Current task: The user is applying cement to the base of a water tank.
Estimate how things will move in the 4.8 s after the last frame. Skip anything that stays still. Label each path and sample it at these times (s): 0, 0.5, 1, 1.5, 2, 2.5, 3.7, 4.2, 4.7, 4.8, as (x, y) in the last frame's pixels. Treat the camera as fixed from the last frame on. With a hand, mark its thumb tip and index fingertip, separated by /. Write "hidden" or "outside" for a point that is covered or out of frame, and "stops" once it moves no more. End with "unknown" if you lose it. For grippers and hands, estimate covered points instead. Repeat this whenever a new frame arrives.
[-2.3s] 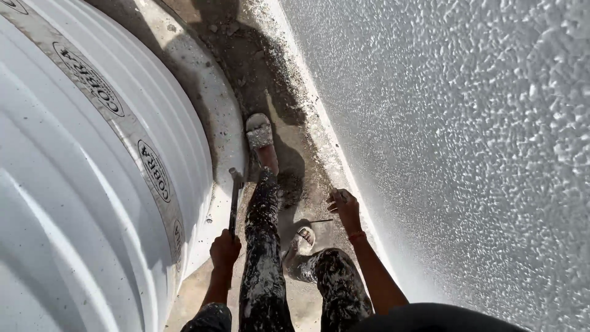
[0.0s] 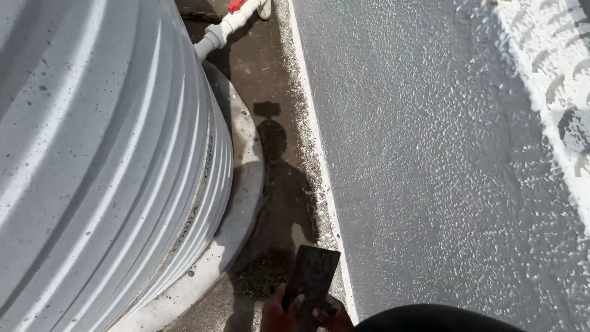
rectangular metal scraper plate: (311, 279) (273, 137) (256, 73) (228, 74) (233, 85) (233, 60) (262, 37) (262, 31) (252, 52) (247, 36)
left hand: (300, 298)/(286, 283) (279, 144)/(274, 147) (264, 79)/(258, 79) (238, 81)/(235, 85) (241, 92)/(244, 98) (237, 67)/(231, 62) (265, 38)/(266, 34) (268, 35)/(270, 27) (258, 58)/(262, 50) (253, 36)/(252, 30)
right hand: (317, 320)/(315, 308) (321, 172)/(320, 179) (298, 100)/(296, 111) (270, 96)/(270, 108) (266, 85)/(267, 97) (276, 88)/(276, 100) (278, 93)/(277, 104) (279, 103)/(277, 112) stops

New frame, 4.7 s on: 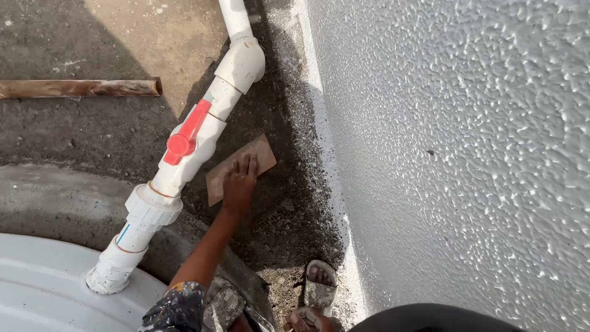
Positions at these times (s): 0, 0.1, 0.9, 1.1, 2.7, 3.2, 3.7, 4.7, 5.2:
rectangular metal scraper plate: (240, 169) (226, 139) (235, 204) (273, 222) (276, 175) (295, 218) (302, 294) (276, 269) (264, 287)
left hand: (253, 176)/(259, 159) (238, 136)/(234, 123) (245, 214)/(237, 204) (269, 236)/(259, 222) (289, 175)/(294, 164) (302, 220)/(307, 209) (311, 275)/(316, 267) (282, 277)/(276, 280) (275, 294)/(263, 286)
right hand: (302, 311)/(300, 315) (299, 315)/(296, 319) (295, 328)/(292, 331) (296, 329)/outside unknown

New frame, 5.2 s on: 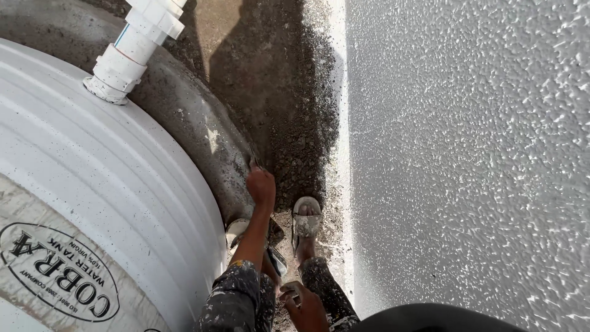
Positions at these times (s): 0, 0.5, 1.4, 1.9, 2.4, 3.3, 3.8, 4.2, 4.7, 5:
rectangular metal scraper plate: (254, 164) (281, 185) (285, 162) (290, 115) (303, 199) (249, 130) (221, 119) stops
left hand: (263, 172)/(252, 164) (285, 191)/(279, 179) (289, 153)/(288, 147) (291, 110)/(292, 99) (301, 201)/(304, 190) (268, 154)/(280, 138) (233, 134)/(241, 116) (231, 133)/(234, 116) (229, 136)/(236, 116) (229, 138)/(236, 118)
right hand: (288, 302)/(287, 297) (289, 322)/(293, 311) (289, 301)/(290, 299) unknown

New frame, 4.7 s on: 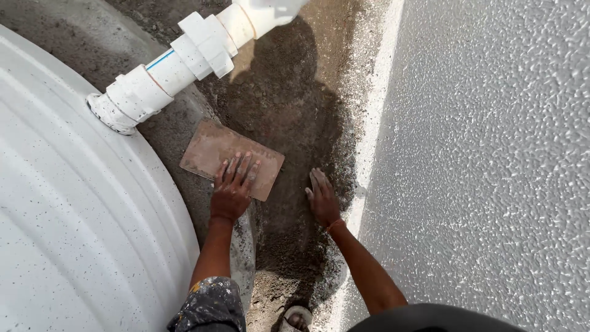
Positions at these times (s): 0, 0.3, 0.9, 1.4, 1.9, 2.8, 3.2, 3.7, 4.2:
rectangular metal scraper plate: (231, 160) (231, 161) (238, 163) (246, 282) (245, 276) (246, 278) (246, 269) (255, 247) (248, 279)
left hand: (239, 180)/(255, 160) (239, 183)/(255, 162) (247, 180)/(260, 164) (248, 286)/(264, 276) (240, 290)/(254, 281) (244, 292)/(247, 284) (237, 281)/(249, 272) (240, 262)/(253, 253) (237, 289)/(251, 278)
right hand: (309, 185)/(316, 168) (302, 164)/(305, 152) (282, 207)/(280, 193) (277, 325)/(273, 313) (304, 280)/(307, 266) (304, 254)/(312, 233) (293, 262)/(289, 243) (300, 298)/(298, 279) (283, 289)/(287, 272)

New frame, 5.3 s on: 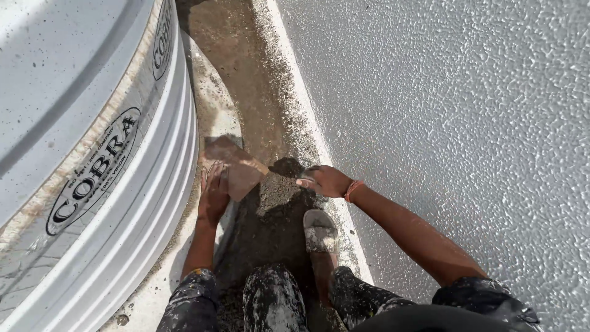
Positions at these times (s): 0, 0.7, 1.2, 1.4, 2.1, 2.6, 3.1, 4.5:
rectangular metal scraper plate: (232, 168) (232, 168) (233, 169) (233, 170) (231, 170) (232, 170) (235, 168) (313, 315)
left hand: (220, 187)/(226, 167) (222, 187)/(227, 167) (218, 193)/(226, 169) (223, 195)/(227, 168) (216, 197)/(223, 171) (221, 195)/(227, 167) (222, 190)/(229, 164) outside/(312, 312)
right hand: (303, 185)/(305, 176) (276, 201)/(270, 198) (261, 194)/(256, 186) (252, 257)/(239, 252) (224, 305)/(207, 297) (269, 230)/(259, 226) (269, 270)/(253, 267) (383, 329)/(378, 311)

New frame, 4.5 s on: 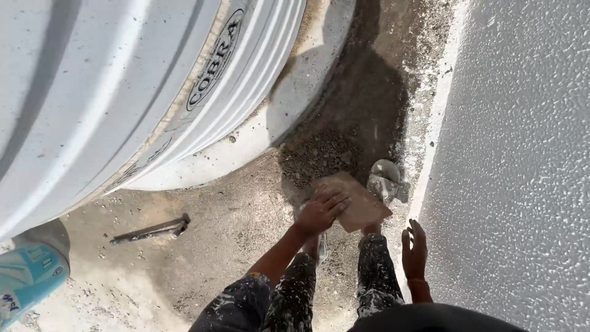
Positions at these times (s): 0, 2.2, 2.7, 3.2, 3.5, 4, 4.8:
rectangular metal scraper plate: (351, 201) hidden hidden outside outside (351, 257) (269, 181)
blue plastic bucket: (28, 279) outside (37, 313) (111, 330) outside (184, 316) (213, 272)
left hand: (338, 212)/(351, 200) (5, 322)/(14, 315) (101, 317)/(109, 310) outside outside (222, 305)/(219, 293) (265, 184)/(263, 182)

